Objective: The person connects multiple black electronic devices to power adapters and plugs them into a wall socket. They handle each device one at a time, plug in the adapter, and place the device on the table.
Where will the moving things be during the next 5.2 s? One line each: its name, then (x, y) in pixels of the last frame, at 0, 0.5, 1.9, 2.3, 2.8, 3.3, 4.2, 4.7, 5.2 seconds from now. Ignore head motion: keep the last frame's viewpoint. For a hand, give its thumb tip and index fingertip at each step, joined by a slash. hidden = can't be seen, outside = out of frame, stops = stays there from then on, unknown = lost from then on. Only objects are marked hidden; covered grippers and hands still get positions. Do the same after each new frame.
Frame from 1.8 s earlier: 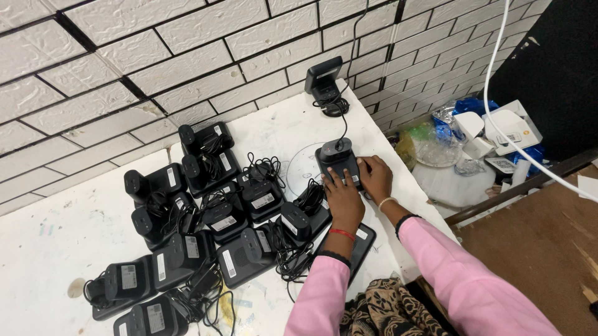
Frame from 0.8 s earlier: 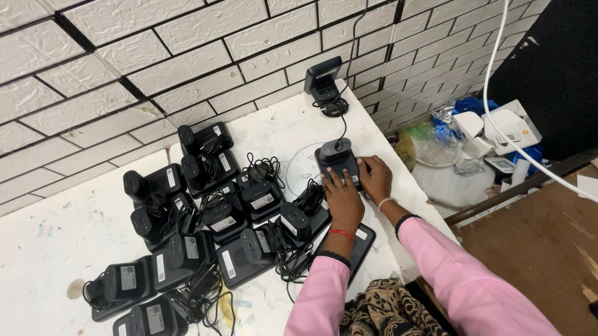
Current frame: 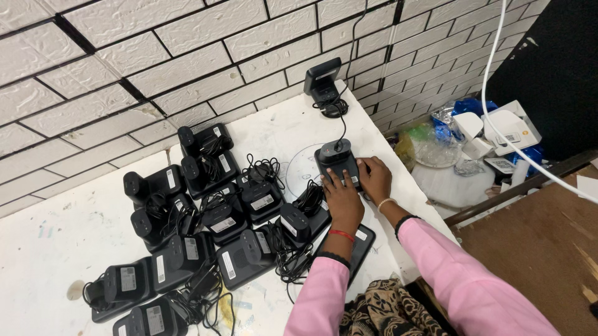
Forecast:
black charging dock: (336, 162) (337, 162) (338, 165) (337, 167) (338, 174) (333, 171) stops
black power adapter with cable: (350, 56) (350, 56) (350, 56) (350, 56) outside outside (372, 207) (384, 212) (384, 212)
left hand: (352, 195)/(343, 170) (353, 196)/(343, 170) (360, 194)/(343, 171) (353, 195)/(340, 173) (352, 198)/(337, 181) (358, 190)/(342, 175) (366, 193)/(350, 193) (353, 200)/(345, 180) (356, 201)/(346, 180)
right hand: (359, 160)/(358, 160) (359, 161)/(358, 161) (358, 166)/(358, 160) (350, 35)/(347, 16) outside outside (375, 214)/(368, 210) (338, 160)/(335, 149) (338, 153)/(334, 150)

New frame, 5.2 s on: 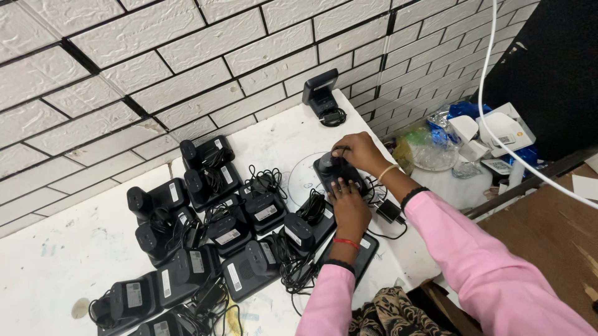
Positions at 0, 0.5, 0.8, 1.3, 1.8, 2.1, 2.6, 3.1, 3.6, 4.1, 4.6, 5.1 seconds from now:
black charging dock: (335, 174) (336, 173) (334, 174) (322, 137) (317, 150) (309, 139) (288, 109) (293, 106) (287, 108) stops
black power adapter with cable: (389, 211) (390, 212) (385, 186) (385, 186) (385, 186) (385, 186) (385, 186) (385, 186) (385, 186) (376, 197) (349, 170) (334, 168)
left hand: (359, 202)/(348, 180) (367, 192)/(361, 176) (378, 196)/(367, 199) (362, 184)/(347, 178) (360, 197)/(340, 181) (352, 197)/(336, 183) (360, 213)/(345, 188) (354, 201)/(340, 177) (355, 193)/(350, 180) (359, 192)/(352, 174) (353, 169)/(344, 166) (344, 170)/(327, 159)
right hand: (340, 155)/(336, 152) (378, 166)/(377, 165) (337, 168)/(316, 151) (332, 136)/(339, 130) (316, 175)/(335, 146) (306, 166)/(325, 136) (284, 138)/(306, 111) (289, 134)/(312, 106) (333, 159)/(331, 151) (372, 206)/(377, 179) (363, 185)/(368, 165) (372, 164)/(369, 163)

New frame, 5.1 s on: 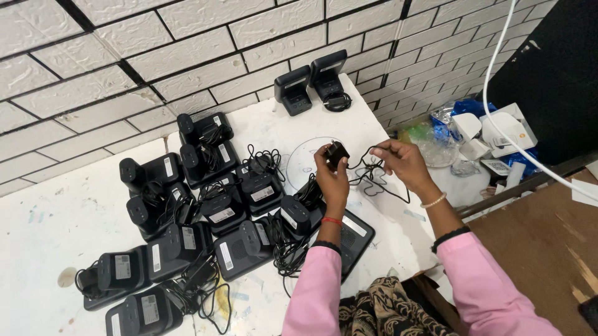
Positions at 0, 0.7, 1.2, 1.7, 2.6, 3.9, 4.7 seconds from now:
black power adapter with cable: (336, 155) (345, 152) (316, 152) (299, 161) (312, 154) (323, 153) (323, 154)
left hand: (346, 159)/(330, 147) (343, 160)/(343, 148) (319, 157)/(308, 149) (305, 162)/(290, 162) (315, 156)/(305, 152) (322, 158)/(321, 144) (324, 156)/(317, 149)
right hand: (375, 154)/(371, 154) (356, 150)/(351, 149) (387, 153)/(387, 148) (443, 116)/(442, 119) (334, 174)/(325, 170) (378, 173)/(374, 159) (390, 148)/(385, 121)

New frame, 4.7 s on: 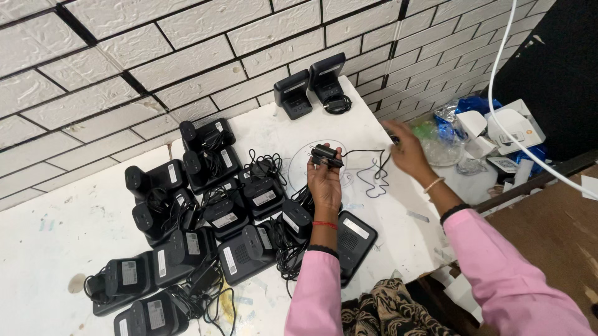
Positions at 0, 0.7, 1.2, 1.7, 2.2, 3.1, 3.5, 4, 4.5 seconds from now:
black power adapter with cable: (324, 156) (325, 155) (366, 166) (330, 155) (347, 156) (353, 159) (335, 155) (330, 158) (359, 166)
left hand: (325, 158)/(318, 151) (332, 159)/(318, 149) (364, 173)/(362, 154) (335, 160)/(315, 152) (346, 164)/(341, 149) (349, 166)/(346, 149) (333, 159)/(324, 150) (333, 162)/(319, 152) (351, 168)/(354, 151)
right hand: (391, 148)/(386, 121) (382, 181)/(379, 182) (368, 143)/(375, 139) (356, 197)/(354, 194) (352, 138)/(351, 139) (354, 137)/(352, 137) (359, 175)/(355, 173) (375, 186)/(372, 184) (363, 142)/(359, 138)

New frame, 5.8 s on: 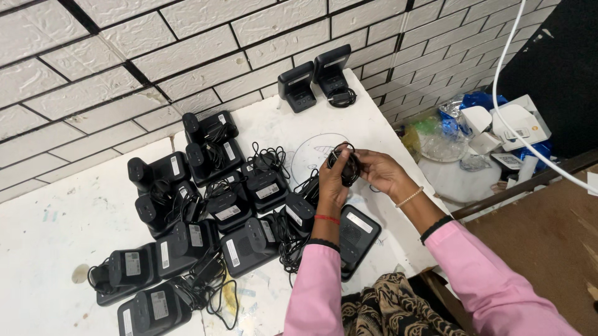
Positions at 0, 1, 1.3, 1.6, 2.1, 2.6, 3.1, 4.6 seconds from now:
black power adapter with cable: (345, 164) (334, 163) (333, 161) (331, 157) (333, 157) (329, 138) (307, 109) (313, 119)
black charging dock: (301, 210) (301, 210) (301, 210) (301, 210) (301, 210) (301, 210) (301, 210) (343, 180)
black power adapter with cable: (311, 188) (311, 188) (311, 188) (311, 188) (311, 188) (311, 188) (311, 188) (369, 155)
left hand: (347, 150)/(345, 145) (331, 146)/(330, 145) (331, 147)/(326, 146) (345, 153)/(326, 143) (332, 148)/(325, 143) (320, 152)/(319, 154) (365, 160)/(345, 147) (337, 185)/(323, 149)
right hand: (360, 154)/(354, 152) (356, 174)/(354, 167) (354, 179)/(354, 175) (365, 163)/(366, 153) (345, 172)/(349, 162) (335, 152)/(341, 135) (318, 123)/(317, 108) (360, 166)/(376, 154)

